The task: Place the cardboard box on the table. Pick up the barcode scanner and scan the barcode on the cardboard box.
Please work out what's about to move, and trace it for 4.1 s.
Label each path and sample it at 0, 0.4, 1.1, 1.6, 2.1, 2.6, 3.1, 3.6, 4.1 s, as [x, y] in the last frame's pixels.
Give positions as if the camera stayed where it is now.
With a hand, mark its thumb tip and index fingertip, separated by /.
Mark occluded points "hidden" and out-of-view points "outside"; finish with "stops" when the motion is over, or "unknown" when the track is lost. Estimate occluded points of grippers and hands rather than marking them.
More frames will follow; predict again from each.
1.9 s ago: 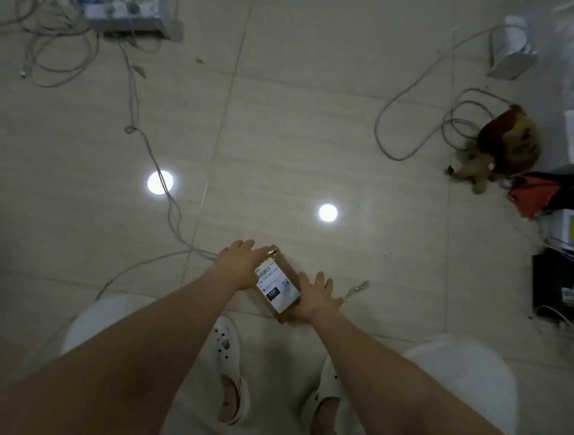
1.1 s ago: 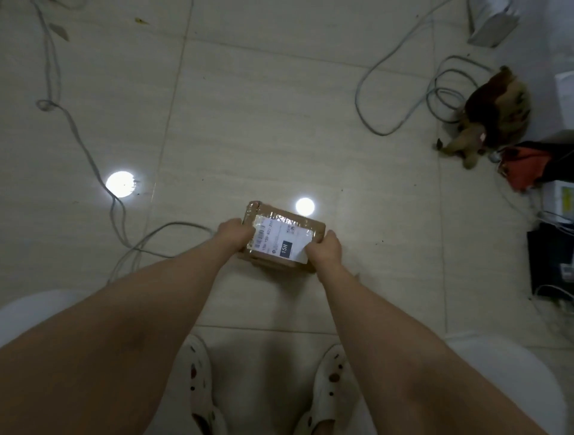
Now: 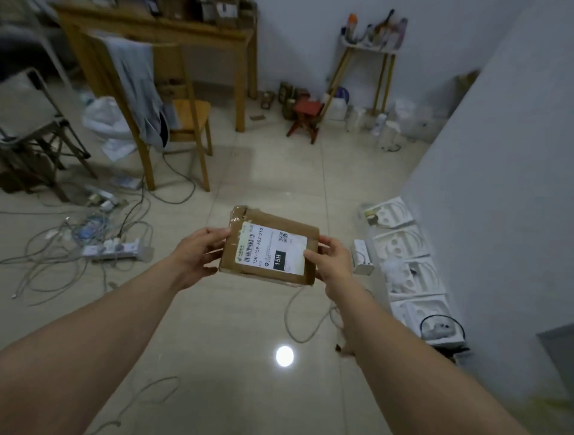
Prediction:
taped cardboard box with white 15H label: [270, 248] [248, 83] outside outside outside outside outside outside outside
left hand: [233, 230]/[224, 236] [206, 62]/[202, 67] outside outside outside/[228, 3] outside outside outside outside
right hand: [306, 252]/[316, 237] [289, 87]/[296, 75] outside outside/[265, 4] outside outside outside outside outside

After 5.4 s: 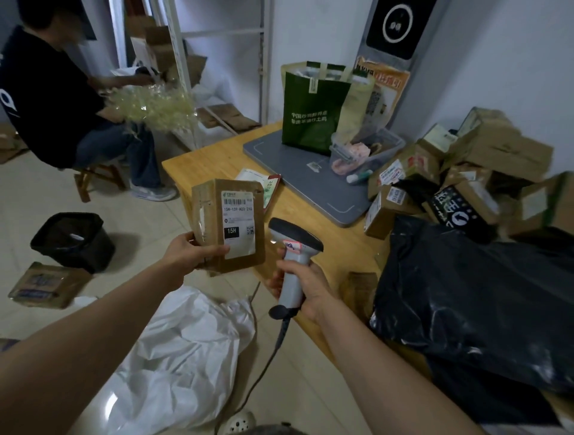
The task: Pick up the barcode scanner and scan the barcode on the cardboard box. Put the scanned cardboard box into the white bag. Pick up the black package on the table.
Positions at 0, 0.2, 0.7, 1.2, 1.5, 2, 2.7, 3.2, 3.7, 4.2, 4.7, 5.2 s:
taped cardboard box with white 15H label: [229, 225] [230, 223] [225, 227] [223, 227] [219, 228] [196, 269] [180, 397] [153, 383] hidden hidden hidden hidden
gray corded barcode scanner: [293, 262] [293, 262] [289, 253] [286, 252] [280, 253] [255, 296] [252, 402] [246, 410] [287, 419] outside outside outside
large black plastic package: [480, 300] [480, 300] [480, 300] [480, 300] [480, 300] [480, 300] [480, 300] [480, 300] [480, 300] [480, 300] [493, 295] [550, 247]
left hand: [228, 249]/[215, 236] [230, 246]/[211, 231] [225, 251]/[205, 232] [222, 250]/[201, 231] [219, 250]/[199, 233] [197, 284]/[184, 291] [181, 380]/[177, 396] [160, 365]/[162, 374] [249, 393]/[249, 360] [374, 413]/[375, 371] [505, 396]/[506, 330] [484, 293]/[478, 283]
right hand: [273, 267]/[275, 260] [274, 270]/[274, 264] [267, 266]/[274, 263] [262, 263]/[269, 261] [257, 264]/[265, 260] [232, 302]/[238, 299] [237, 410]/[240, 414] [219, 422]/[221, 427] outside outside outside outside

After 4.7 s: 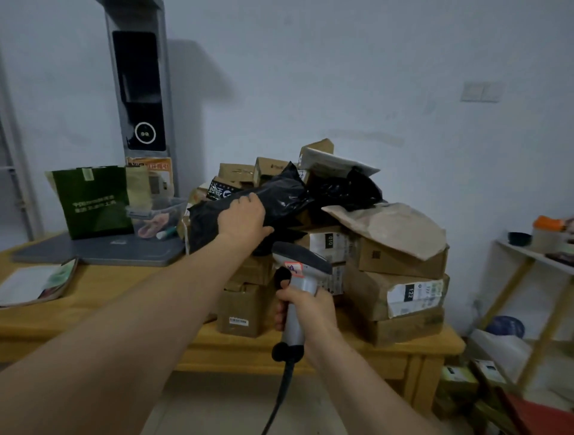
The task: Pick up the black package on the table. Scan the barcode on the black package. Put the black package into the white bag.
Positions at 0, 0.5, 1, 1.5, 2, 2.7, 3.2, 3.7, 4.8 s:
gray corded barcode scanner: [300, 289] [300, 283] [188, 321] [72, 416] outside outside outside outside [274, 332]
large black plastic package: [256, 208] [253, 164] [91, 185] outside outside outside outside outside outside
left hand: [273, 227]/[250, 195] [217, 167]/[218, 171] [19, 206]/[11, 200] outside outside outside outside outside [232, 271]/[222, 239]
right hand: [277, 295]/[278, 288] [279, 289]/[281, 281] [164, 329]/[163, 331] outside outside outside outside outside [246, 336]/[252, 332]

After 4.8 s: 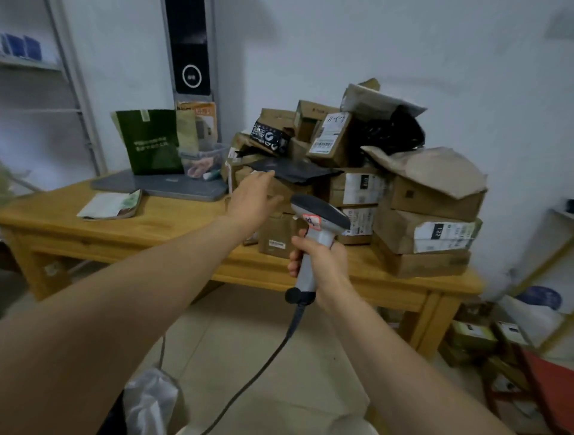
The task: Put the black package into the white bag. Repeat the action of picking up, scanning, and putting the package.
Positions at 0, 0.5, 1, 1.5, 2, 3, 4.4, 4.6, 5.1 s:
gray corded barcode scanner: [314, 240] [324, 238] [301, 225] [269, 232] [205, 261] [173, 268] [142, 356] [174, 335] [282, 272]
flat black plastic package: [291, 169] [297, 146] [223, 126] [184, 180] [140, 230] [108, 238] [70, 434] stops
left hand: [279, 193]/[272, 166] [278, 126]/[276, 132] [213, 57]/[214, 74] [179, 115]/[174, 119] [126, 164]/[118, 172] [81, 173]/[71, 180] [90, 355]/[84, 342] [138, 324]/[134, 303] [240, 221]/[230, 200]
right hand: [291, 241]/[295, 239] [305, 242]/[308, 243] [286, 229]/[287, 230] [247, 237]/[252, 240] [176, 273]/[183, 271] [145, 280]/[148, 279] [121, 373]/[123, 371] [154, 351]/[157, 345] [262, 281]/[265, 271]

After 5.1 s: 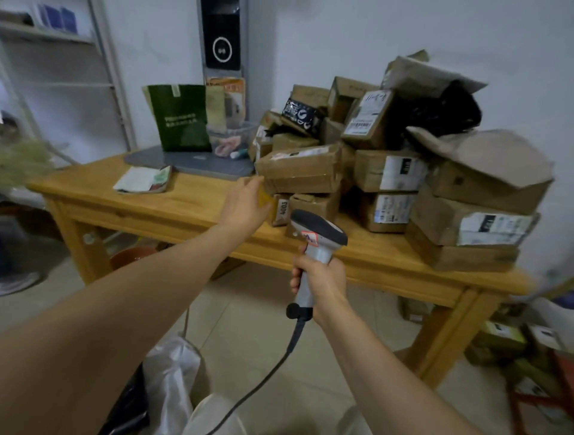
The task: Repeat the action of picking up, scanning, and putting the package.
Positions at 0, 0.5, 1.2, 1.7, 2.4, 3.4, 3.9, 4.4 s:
gray corded barcode scanner: [314, 256] [318, 241] [311, 238] [243, 236] [203, 254] [179, 293] [159, 324] [178, 322]
cardboard box with handwriting and red-edged sticker: [300, 169] [302, 167] [260, 150] [174, 184] [138, 228] [79, 327] outside outside
left hand: [271, 200]/[261, 178] [279, 138]/[274, 169] [246, 157]/[237, 160] [157, 212]/[137, 203] [127, 266]/[112, 263] [63, 333]/[50, 356] [33, 425]/outside [91, 389]/[87, 385]
right hand: [292, 263]/[296, 253] [301, 251]/[305, 249] [293, 245]/[294, 236] [214, 243]/[219, 240] [173, 257]/[180, 260] [156, 298]/[162, 300] [140, 333]/[143, 333] [160, 330]/[162, 329]

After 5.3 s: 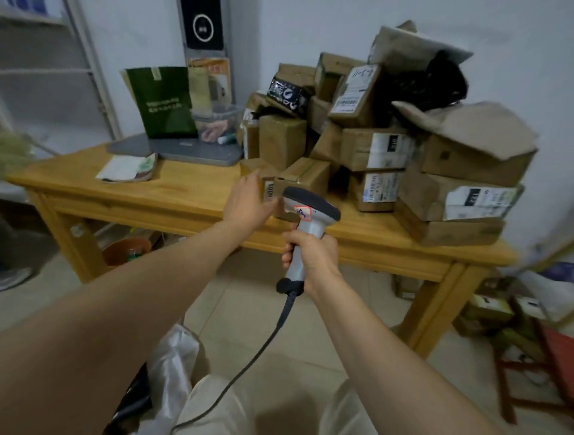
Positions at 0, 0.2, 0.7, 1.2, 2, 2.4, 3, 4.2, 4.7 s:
gray corded barcode scanner: [307, 231] [328, 235] [349, 245] [349, 241] [340, 238] [299, 223] [276, 216] [168, 293] [177, 300]
narrow cardboard box with white label and red sticker: [303, 181] [304, 180] [315, 181] [321, 200] [301, 199] [241, 189] [223, 188] hidden [97, 371]
left hand: [278, 197]/[256, 169] [309, 192]/[268, 162] [317, 207]/[288, 151] [320, 235]/[305, 185] [282, 226]/[276, 216] [228, 231]/[218, 215] [207, 231]/[193, 215] unknown
right hand: [284, 239]/[287, 233] [306, 244]/[310, 235] [328, 251]/[332, 245] [327, 245]/[333, 244] [318, 244]/[322, 238] [271, 232]/[278, 230] [246, 225]/[257, 227] [150, 307]/[153, 307] [162, 312]/[164, 311]

